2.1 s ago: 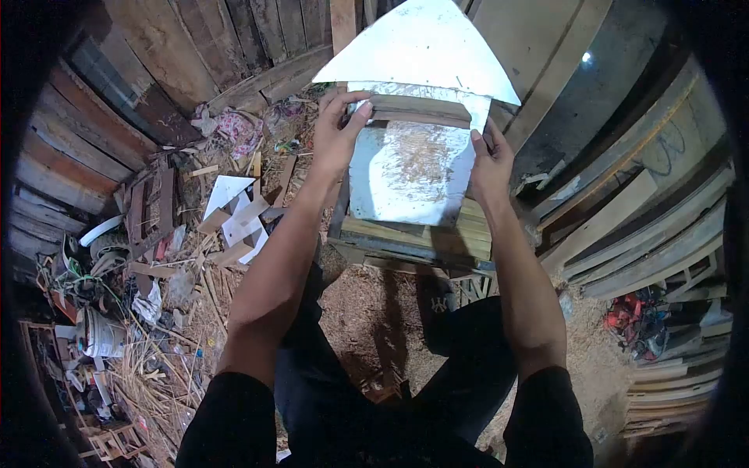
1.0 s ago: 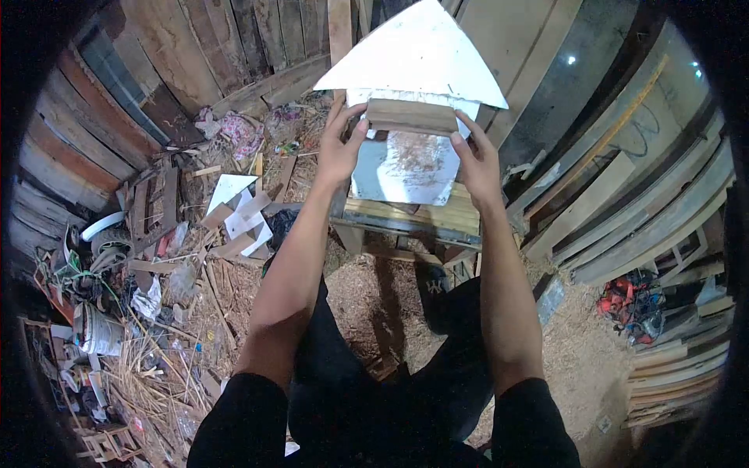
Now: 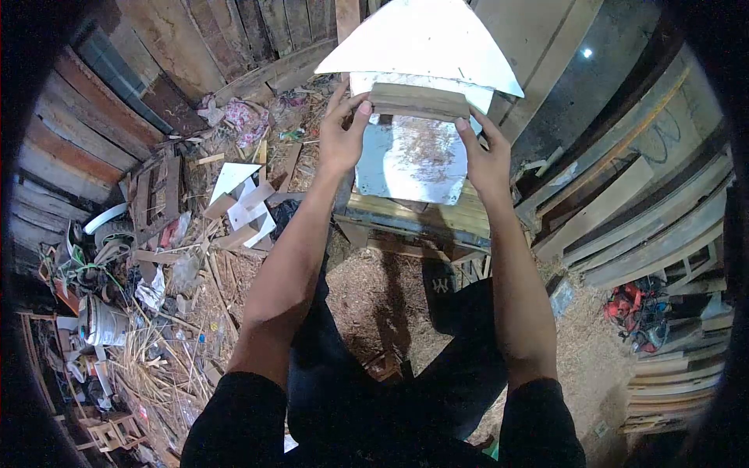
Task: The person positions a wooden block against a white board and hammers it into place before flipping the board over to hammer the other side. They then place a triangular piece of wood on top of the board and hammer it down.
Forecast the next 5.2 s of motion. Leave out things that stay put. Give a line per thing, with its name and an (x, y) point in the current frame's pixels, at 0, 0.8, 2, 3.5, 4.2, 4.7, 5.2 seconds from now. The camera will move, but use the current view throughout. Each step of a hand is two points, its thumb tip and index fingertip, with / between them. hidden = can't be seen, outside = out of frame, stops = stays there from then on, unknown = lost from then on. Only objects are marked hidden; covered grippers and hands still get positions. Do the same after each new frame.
right hand: (457, 121)/(468, 105) (459, 122)/(468, 106) (466, 120)/(471, 107) (472, 119)/(474, 105) (470, 119)/(473, 105) (468, 120)/(471, 105) (474, 119)/(503, 103)

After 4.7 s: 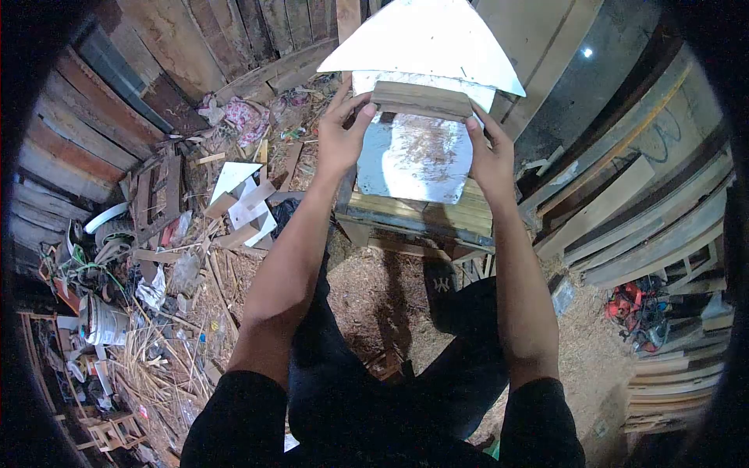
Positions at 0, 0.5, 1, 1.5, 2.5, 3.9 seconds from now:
white board with triangular top: (419, 102) (420, 102) (420, 103) (421, 105) (449, 112) (416, 134)
brown wooden block: (421, 101) (422, 102) (421, 102) (422, 103) (430, 84) hidden
left hand: (374, 106)/(371, 95) (372, 106)/(369, 91) (374, 108)/(360, 88) (373, 109)/(360, 89) (339, 92)/(355, 87) (327, 97)/(332, 96)
right hand: (467, 119)/(470, 104) (473, 117)/(502, 101) (468, 118)/(488, 109) (480, 122)/(489, 112) (495, 127)/(499, 117) (423, 170)/(421, 150)

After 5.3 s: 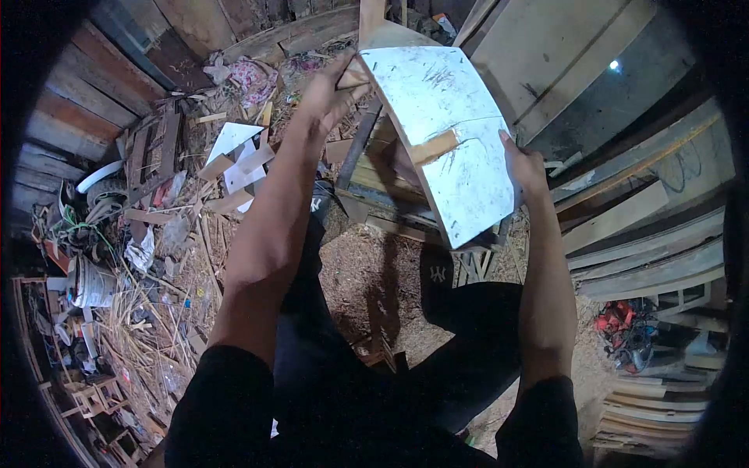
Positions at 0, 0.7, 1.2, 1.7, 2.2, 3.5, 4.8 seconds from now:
white board with triangular top: (451, 131) (452, 140) (434, 163) (430, 170) (429, 169) (425, 170) (423, 171)
left hand: (343, 55)/(361, 56) (368, 84)/(374, 92) (359, 107)/(360, 112) (375, 118)/(368, 122) (346, 114)/(356, 118) (370, 129)/(381, 126) (372, 134)/(382, 132)
right hand: (500, 134)/(505, 148) (504, 155)/(509, 163) (487, 181)/(495, 193) (480, 190)/(488, 207) (480, 189)/(487, 204) (478, 185)/(482, 190) (467, 154)/(477, 138)

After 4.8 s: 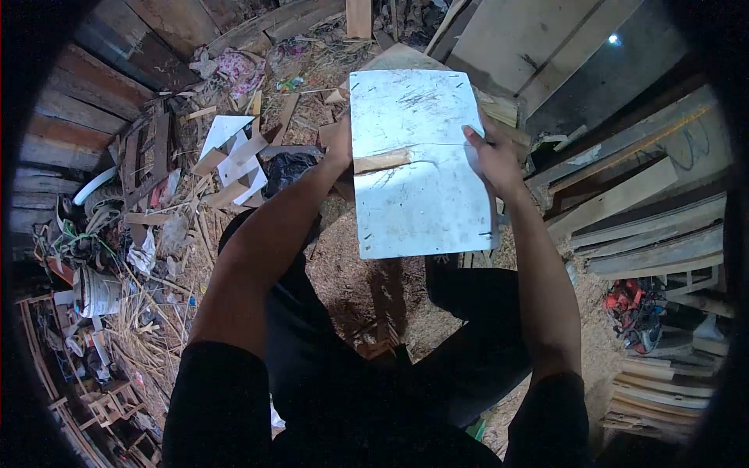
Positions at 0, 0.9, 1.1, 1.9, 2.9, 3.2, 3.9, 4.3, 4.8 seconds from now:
white board with triangular top: (418, 150) (418, 150) (418, 151) (416, 151) (415, 146) (416, 144) (411, 132) (418, 127) (427, 110)
left hand: (361, 114)/(372, 111) (361, 124)/(365, 113) (354, 102)/(371, 100) (388, 101)/(389, 110) (390, 91)/(389, 102) (389, 92)/(388, 100) (389, 82)/(385, 93) (393, 78)/(385, 88) (408, 66)/(393, 74)
right hand: (464, 129)/(474, 112) (462, 131)/(475, 109) (462, 131)/(475, 109) (461, 131)/(475, 104) (461, 116)/(465, 105) (462, 114)/(466, 109) (461, 107)/(467, 92) (467, 102)/(471, 94) (478, 95)/(483, 88)

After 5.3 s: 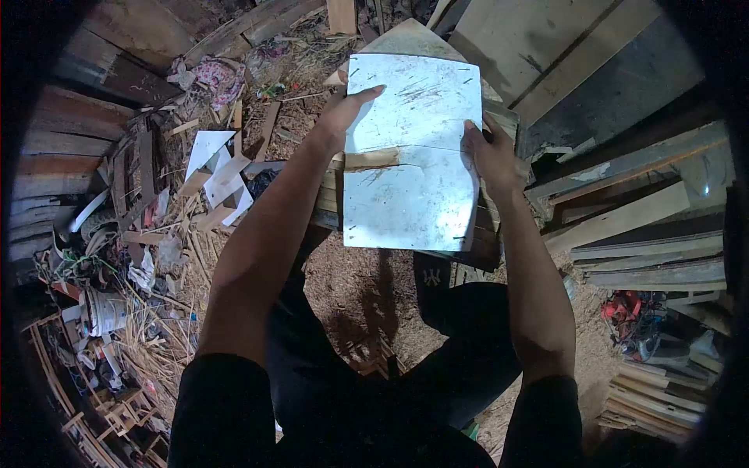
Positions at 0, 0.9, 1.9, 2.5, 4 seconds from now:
left hand: (386, 91)/(378, 94) (369, 92)/(366, 101) (315, 45)/(302, 48) (342, 71)/(331, 72) (373, 73)/(381, 63)
right hand: (466, 121)/(472, 114) (473, 119)/(482, 110) (467, 34)/(470, 37) (450, 73)/(448, 75) (434, 74)/(435, 71)

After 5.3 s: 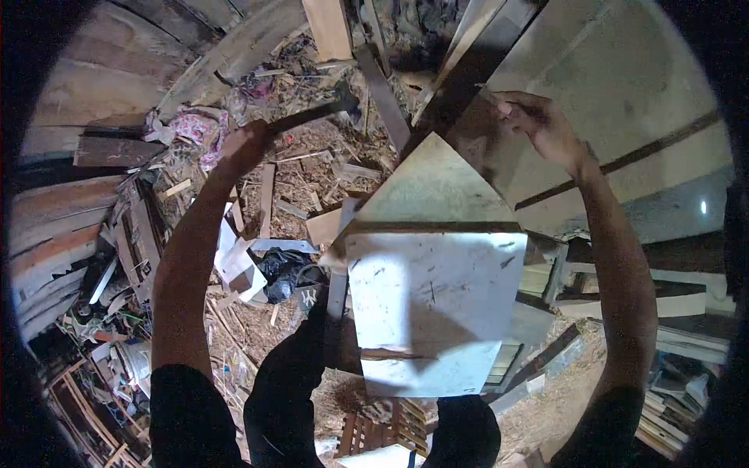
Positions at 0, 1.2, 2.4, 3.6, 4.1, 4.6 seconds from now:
dark-handled hammer: (307, 116) (478, 352) (503, 356) (512, 357) (514, 358) (516, 345)
left hand: (271, 136)/(263, 135) (298, 373)/(286, 357) (364, 301)/(360, 271) (358, 288)/(366, 262) (366, 252)/(378, 234) (359, 250)/(379, 243)
right hand: (501, 107)/(493, 97) (563, 380)/(554, 361) (513, 318)/(524, 300) (506, 315)/(517, 295) (509, 318)/(514, 290) (509, 305)/(523, 272)

